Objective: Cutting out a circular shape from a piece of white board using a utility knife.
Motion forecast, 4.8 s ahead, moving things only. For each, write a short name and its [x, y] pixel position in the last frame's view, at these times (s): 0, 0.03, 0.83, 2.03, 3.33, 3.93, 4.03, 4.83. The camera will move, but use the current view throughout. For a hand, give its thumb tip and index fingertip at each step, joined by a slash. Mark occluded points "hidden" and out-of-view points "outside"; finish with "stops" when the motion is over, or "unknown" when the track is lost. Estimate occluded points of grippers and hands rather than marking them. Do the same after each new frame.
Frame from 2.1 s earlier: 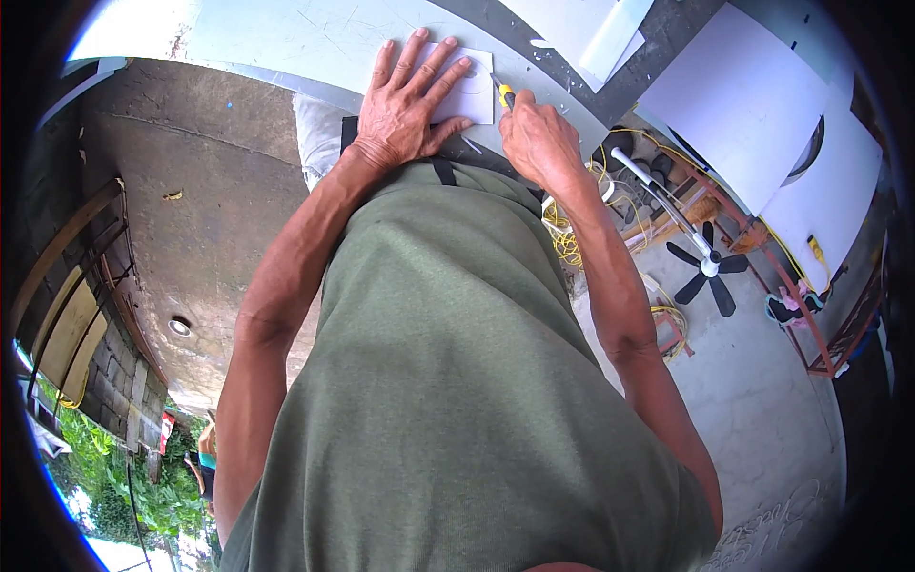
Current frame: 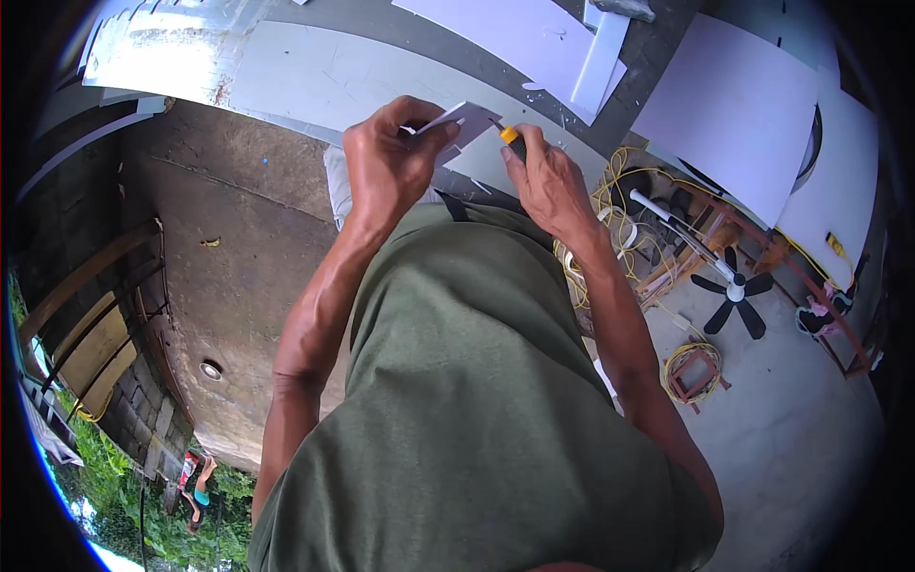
yellow and black utility knife: [516, 143] [510, 138] [496, 121] [493, 142] [499, 139] [507, 139] [505, 141] [492, 150]
left hand: [451, 135]/[445, 118] [446, 121]/[438, 103] [434, 179]/[442, 108] [450, 179]/[446, 115] [467, 172]/[465, 101] [472, 172]/[464, 103] [474, 172]/[462, 104] [466, 167]/[460, 104]
right hand: [509, 154]/[526, 142] [504, 150]/[520, 144] [486, 123]/[507, 128] [480, 135]/[501, 148] [489, 139]/[508, 143] [491, 133]/[511, 152] [488, 138]/[509, 157] [483, 151]/[498, 164]

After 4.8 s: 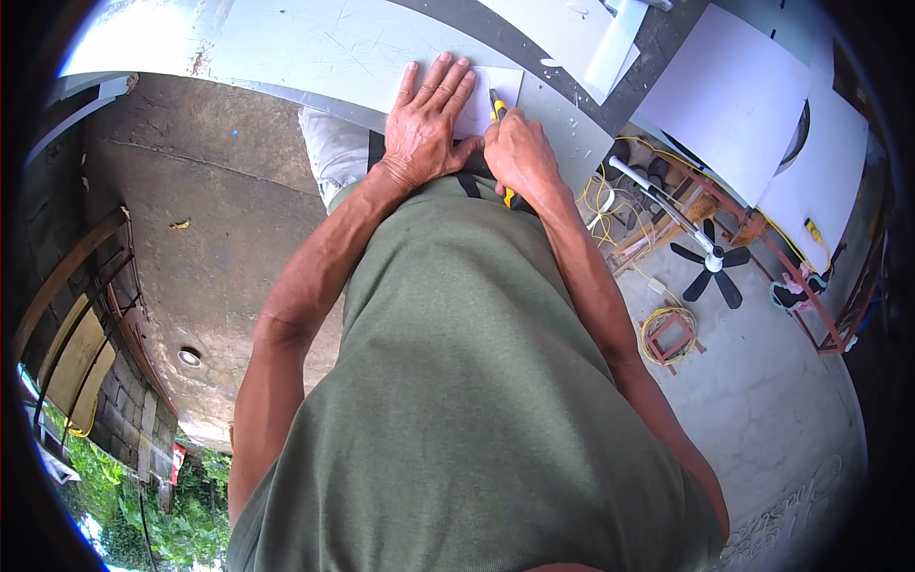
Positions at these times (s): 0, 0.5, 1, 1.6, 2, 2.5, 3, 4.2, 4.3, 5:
yellow and black utility knife: [502, 123] [520, 107] [511, 113] [510, 123] [510, 127] [506, 128] [517, 113] [509, 129] [508, 130] [514, 137]
right hand: [495, 125]/[506, 138] [523, 123]/[532, 128] [508, 127]/[523, 124] [501, 131]/[519, 133] [499, 131]/[515, 142] [500, 133]/[515, 139] [516, 124]/[531, 121] [501, 141]/[518, 146] stops

